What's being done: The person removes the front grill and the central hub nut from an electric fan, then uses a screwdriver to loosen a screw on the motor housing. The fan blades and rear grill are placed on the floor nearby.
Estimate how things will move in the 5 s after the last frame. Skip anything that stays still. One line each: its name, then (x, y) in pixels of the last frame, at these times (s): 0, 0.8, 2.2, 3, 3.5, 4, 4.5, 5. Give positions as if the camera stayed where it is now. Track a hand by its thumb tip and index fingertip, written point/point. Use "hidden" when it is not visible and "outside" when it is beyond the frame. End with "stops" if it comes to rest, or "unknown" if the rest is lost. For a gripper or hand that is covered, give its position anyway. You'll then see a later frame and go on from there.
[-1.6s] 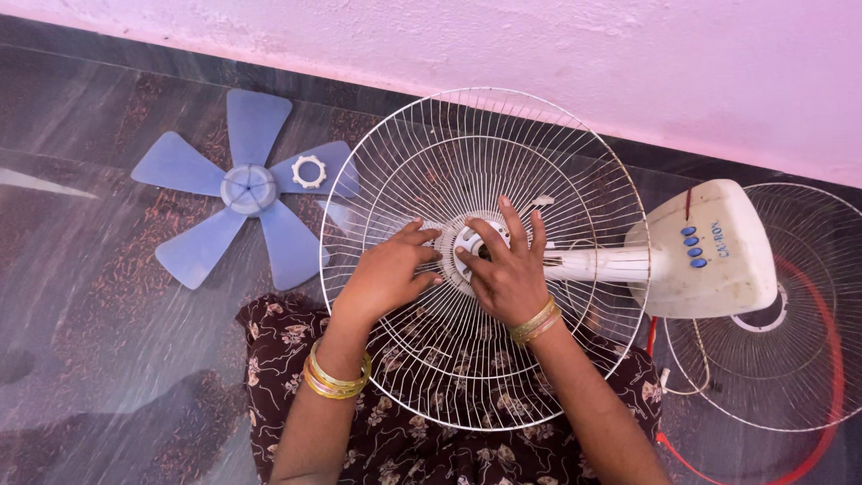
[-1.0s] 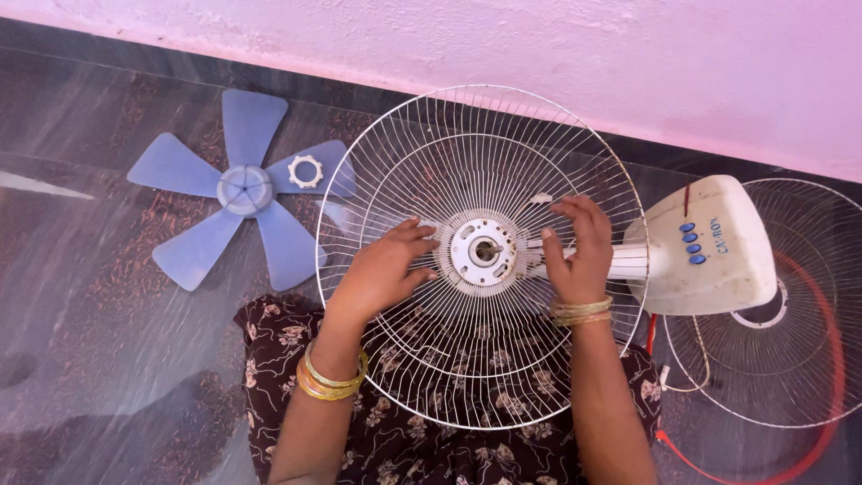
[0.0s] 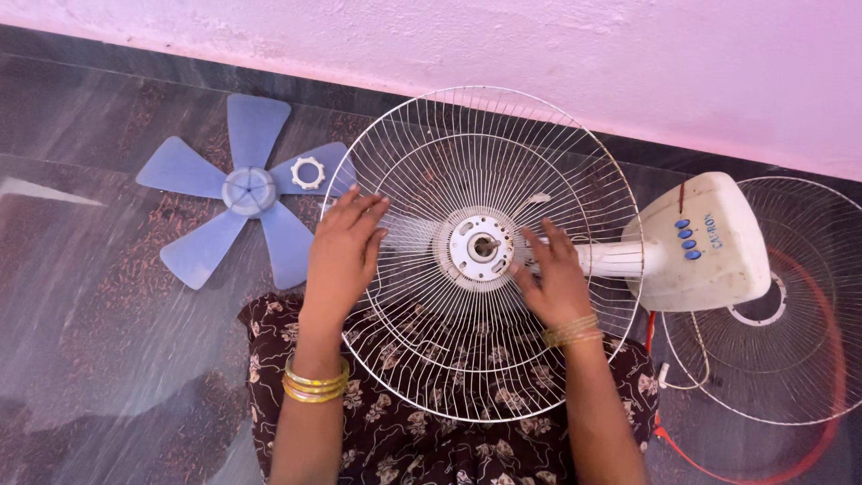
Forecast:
white wire fan grill: (482, 248) (478, 251) (484, 261) (486, 260) (486, 257) (489, 259) stops
left hand: (383, 230)/(385, 201) (385, 357)/(389, 306) (405, 390)/(342, 348) (400, 377)/(345, 335) (396, 375)/(342, 330) stops
right hand: (511, 267)/(527, 231) (478, 389)/(486, 336) (528, 391)/(538, 358) (572, 351)/(599, 323) (585, 367)/(616, 337) (579, 373)/(623, 342) (581, 375)/(624, 344) (586, 381)/(629, 348)

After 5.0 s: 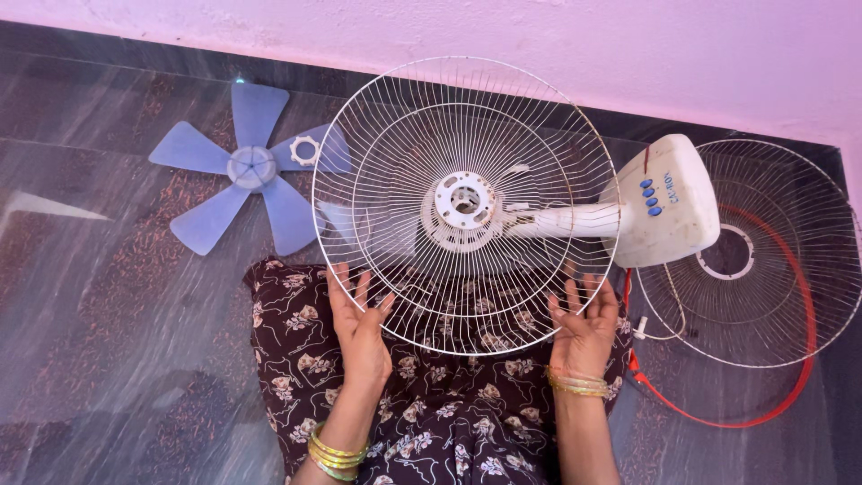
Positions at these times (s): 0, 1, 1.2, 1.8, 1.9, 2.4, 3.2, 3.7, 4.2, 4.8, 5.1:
white wire fan grill: (465, 201) (478, 188) (480, 187) (483, 173) (483, 167) (474, 102) (451, 19) (455, 15) (464, 15) (489, 61) (484, 67)
left hand: (376, 307)/(330, 264) (380, 303)/(332, 254) (382, 301)/(332, 253) (379, 293)/(330, 240) (380, 287)/(330, 235) (358, 240)/(302, 182) (345, 175)/(275, 135) (364, 181)/(320, 139) (390, 203)/(342, 165) (367, 199)/(343, 164) (375, 207)/(348, 166)
right hand: (559, 312)/(598, 279) (579, 317)/(625, 279) (577, 316)/(624, 278) (578, 309)/(622, 274) (581, 299)/(623, 267) (595, 231)/(619, 200) (571, 176)/(612, 129) (562, 162)/(627, 123) (485, 221)/(542, 177) (547, 243)/(593, 190) (563, 235)/(601, 183)

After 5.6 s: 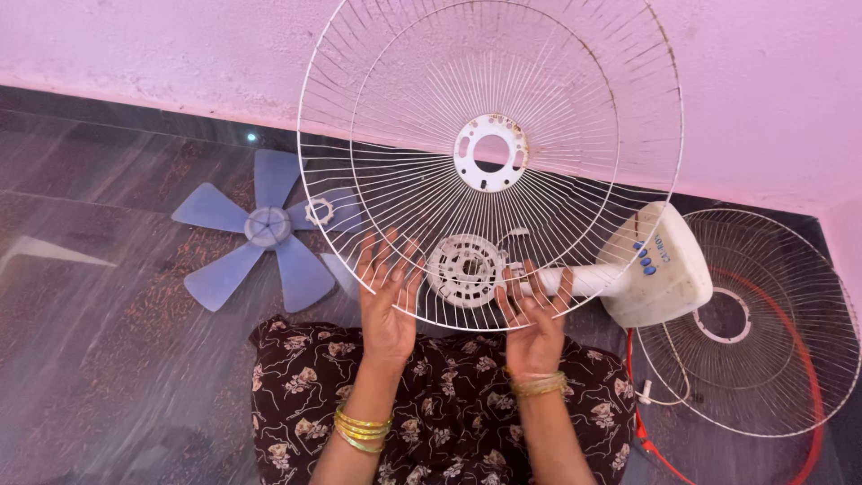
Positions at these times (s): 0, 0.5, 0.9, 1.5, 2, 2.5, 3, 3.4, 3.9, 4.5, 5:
white wire fan grill: (490, 154) (500, 157) (505, 165) (511, 166) (509, 167) (507, 161) (512, 169) (509, 170) (513, 148) (505, 92) (456, 63)
left hand: (401, 269)/(373, 235) (412, 278)/(387, 241) (385, 262)/(369, 228) (396, 271)/(378, 225) (404, 289)/(381, 234) (413, 294)/(392, 241) (391, 275)/(378, 229) (374, 258)/(365, 211) (378, 241)/(371, 199) (378, 196)/(366, 159) (353, 178)/(335, 145)
right hand: (525, 299)/(569, 266) (493, 319)/(538, 275) (519, 323)/(559, 277) (553, 317)/(588, 266) (511, 326)/(557, 280) (495, 328)/(536, 277) (532, 331)/(558, 273) (556, 323)/(571, 262) (570, 296)/(591, 233) (571, 231)/(592, 172) (542, 181)/(546, 153)

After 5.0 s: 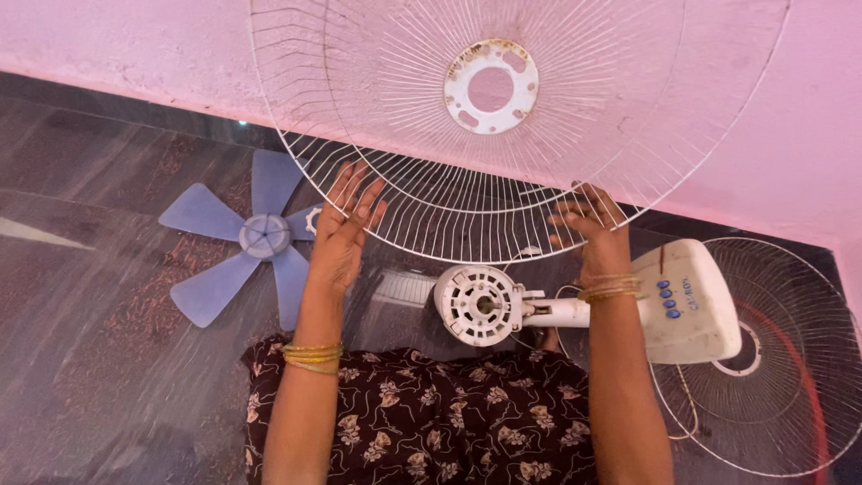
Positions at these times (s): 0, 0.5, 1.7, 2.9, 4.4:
white wire fan grill: (490, 88) (427, 89) (377, 147) (367, 147) (367, 146)
left hand: (368, 205)/(350, 165) (332, 193)/(309, 165) (309, 221)/(273, 220) (295, 212)/(251, 224) (408, 244)/(395, 204)
right hand: (569, 218)/(576, 188) (525, 186)/(526, 167) (463, 214)/(460, 196) (456, 218)/(457, 205) (521, 287)/(528, 247)

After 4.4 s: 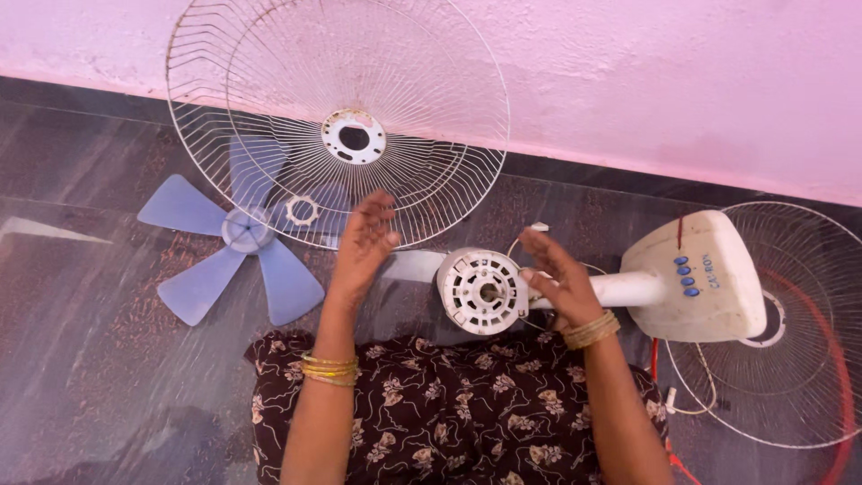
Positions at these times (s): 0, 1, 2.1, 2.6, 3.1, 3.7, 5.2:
left hand: (400, 236)/(383, 194) (462, 354)/(459, 243) (459, 344)/(464, 252) (460, 348)/(467, 256) (464, 349)/(473, 257) (463, 337)/(467, 248) (463, 316)/(477, 259)
right hand: (521, 274)/(527, 229) (510, 328)/(513, 253) (505, 333)/(504, 256) (493, 323)/(495, 257) (494, 324)/(480, 294) (490, 309)/(483, 279) (628, 405)/(638, 396)

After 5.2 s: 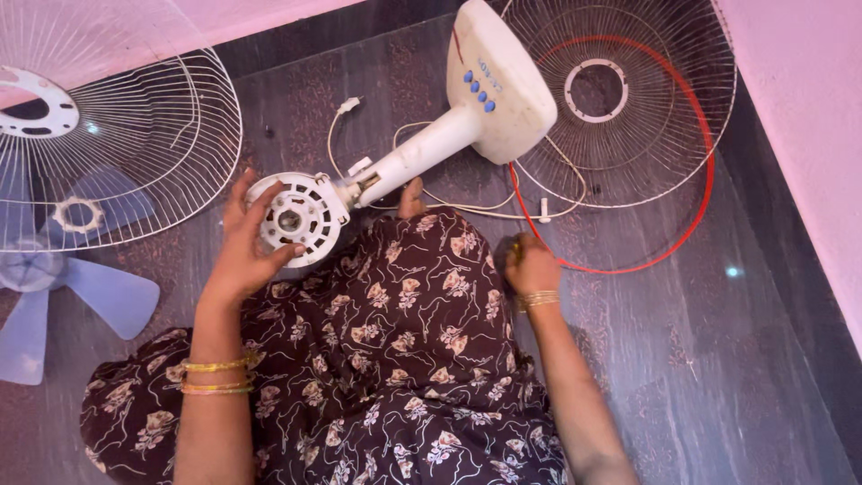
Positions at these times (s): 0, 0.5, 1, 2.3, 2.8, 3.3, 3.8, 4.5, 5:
white fan body with motor and base: (420, 152) (416, 162) (396, 181) (401, 161) stops
yellow screwdriver: (517, 251) (549, 194) (369, 157) (319, 192) (313, 202) (297, 199) (305, 205) (290, 203) (293, 201)
left hand: (302, 253)/(282, 189) (312, 260)/(287, 194) (317, 263)/(285, 197) (317, 271)/(285, 199) stops
right hand: (511, 249)/(517, 236) (584, 184)/(588, 178) (407, 123)/(396, 123) (317, 200)/(319, 181) (312, 208)/(310, 190) (302, 202)/(288, 176) (301, 214)/(302, 192) (301, 206)/(281, 180) (312, 201)/(292, 180)

